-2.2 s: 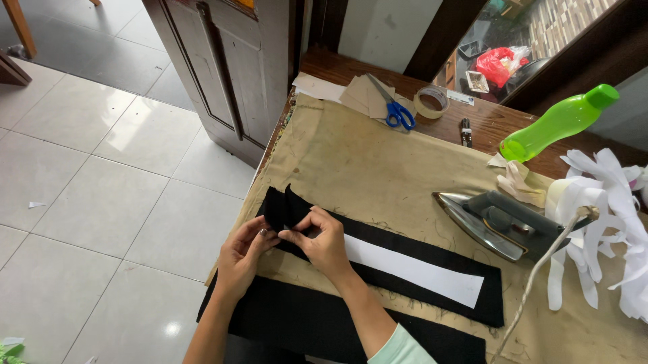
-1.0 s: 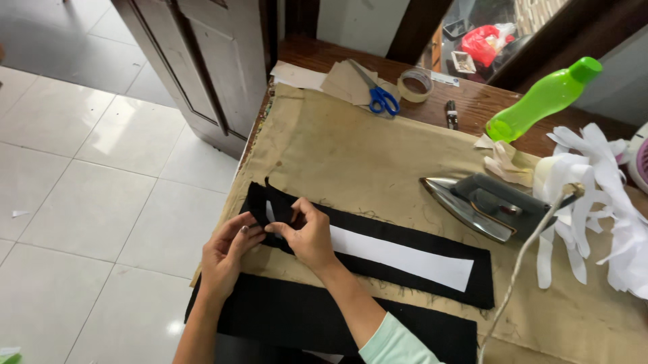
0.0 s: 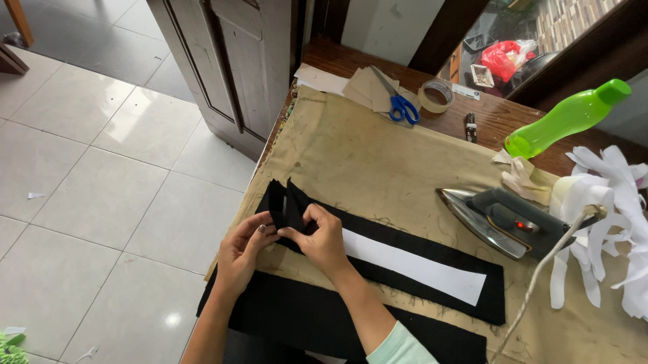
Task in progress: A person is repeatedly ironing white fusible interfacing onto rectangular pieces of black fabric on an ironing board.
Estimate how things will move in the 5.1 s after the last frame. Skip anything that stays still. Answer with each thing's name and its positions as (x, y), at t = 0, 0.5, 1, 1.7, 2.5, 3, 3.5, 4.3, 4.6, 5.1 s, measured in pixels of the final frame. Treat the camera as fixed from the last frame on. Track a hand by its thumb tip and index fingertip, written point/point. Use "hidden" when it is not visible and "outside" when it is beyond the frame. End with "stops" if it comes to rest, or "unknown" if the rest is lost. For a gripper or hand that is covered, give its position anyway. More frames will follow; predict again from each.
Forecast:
right hand: (280, 235)/(305, 236) (285, 227)/(309, 234) (288, 227)/(280, 222) (286, 228)/(306, 231) (277, 237)/(296, 236) (277, 233)/(280, 214) (280, 235)/(292, 231) (278, 231)/(298, 217) (280, 234)/(289, 207) (284, 229)/(303, 231)

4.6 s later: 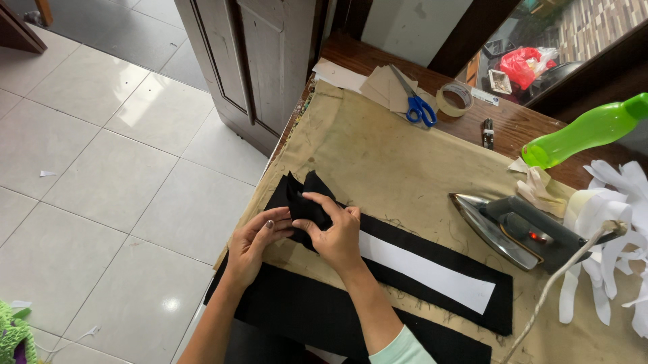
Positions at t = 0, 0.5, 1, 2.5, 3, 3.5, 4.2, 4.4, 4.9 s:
stack of black fabric with white interfacing: (393, 256) (393, 257) (393, 256) (396, 258) (392, 256) (396, 257) (350, 286) (308, 286) (394, 129)
left hand: (272, 227)/(288, 213) (280, 233)/(293, 218) (290, 236)/(295, 218) (294, 229)/(287, 210) (268, 219)/(270, 214) (308, 226)/(291, 203) (286, 268)/(276, 248) (216, 248)/(206, 229) (302, 105)/(290, 84)
right hand: (293, 227)/(304, 201) (298, 223)/(317, 226) (301, 224)/(313, 217) (304, 216)/(310, 216) (341, 206)/(338, 212) (349, 201)/(348, 184) (407, 316)/(401, 296) (425, 341)/(419, 323) (482, 147)/(483, 132)

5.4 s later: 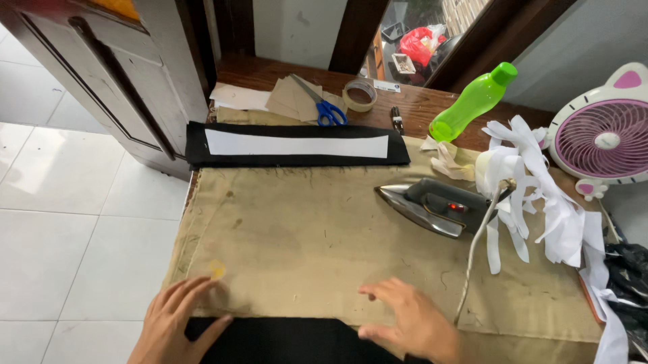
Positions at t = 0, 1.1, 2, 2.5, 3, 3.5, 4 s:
plain black fabric rectangle: (289, 342) (306, 313) (295, 310) (300, 312) (298, 312) (331, 312) (332, 257)
left hand: (229, 321)/(219, 285) (186, 314)/(180, 296) (225, 362)/(230, 360) outside outside (204, 343)/(214, 333) (211, 257)/(196, 241)
right hand: (359, 337)/(361, 295) (403, 322)/(409, 312) outside/(401, 349) outside outside (454, 328)/(456, 319) (433, 289)/(455, 273)

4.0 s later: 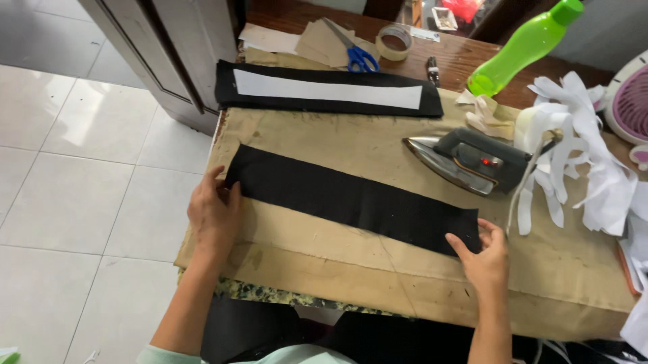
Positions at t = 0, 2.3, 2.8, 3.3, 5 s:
tied bundle of white interfacing strips: (592, 147) (592, 147) (592, 147) (592, 147) (634, 177)
single white interfacing strip: hidden outside outside (494, 228) hidden
right hand: (455, 241)/(480, 229) outside outside (497, 236)/(489, 237) (573, 91)/(577, 87)

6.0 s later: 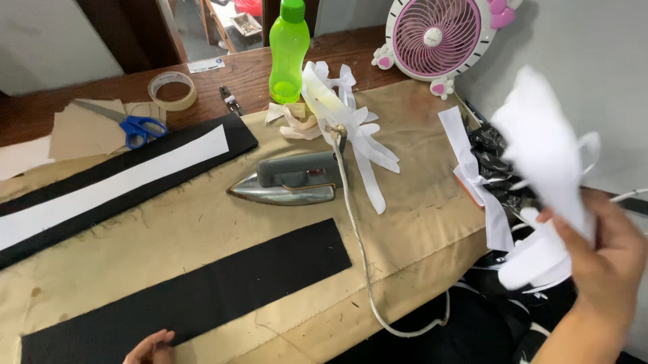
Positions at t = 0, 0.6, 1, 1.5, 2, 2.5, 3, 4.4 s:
tied bundle of white interfacing strips: (547, 182) (540, 208) (426, 223) (423, 221) (416, 222) stops
left hand: (164, 349)/(171, 339) (170, 343)/(177, 335) (367, 315)/(381, 308) (423, 247)/(420, 223) (401, 227)/(405, 224) (404, 228)/(406, 226) (409, 232)/(402, 211) (407, 232)/(404, 218)
right hand: (556, 219)/(558, 214) (597, 193)/(622, 200) (432, 252)/(452, 245) (432, 284)/(428, 279) (429, 300)/(430, 303) (424, 311)/(427, 312) (421, 226)/(419, 221) (446, 215)/(449, 229)

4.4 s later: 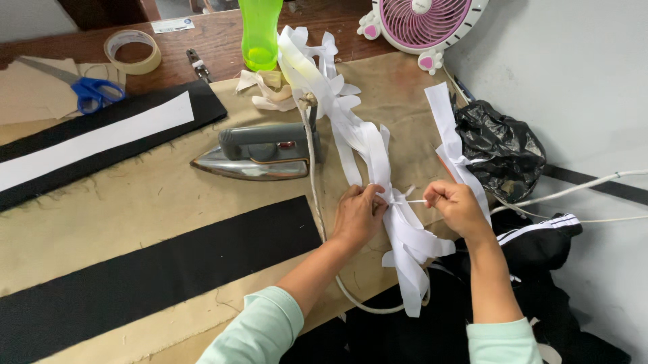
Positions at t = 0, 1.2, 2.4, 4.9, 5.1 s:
tied bundle of white interfacing strips: (395, 207) (395, 208) (395, 208) (396, 190) (396, 190)
left hand: (385, 214)/(382, 199) (386, 214)/(381, 194) (388, 221)/(385, 217) outside unknown
right hand: (425, 196)/(427, 211) (437, 196)/(436, 192) (413, 197)/(422, 182) (516, 170)/(516, 170) (416, 185)/(413, 189)

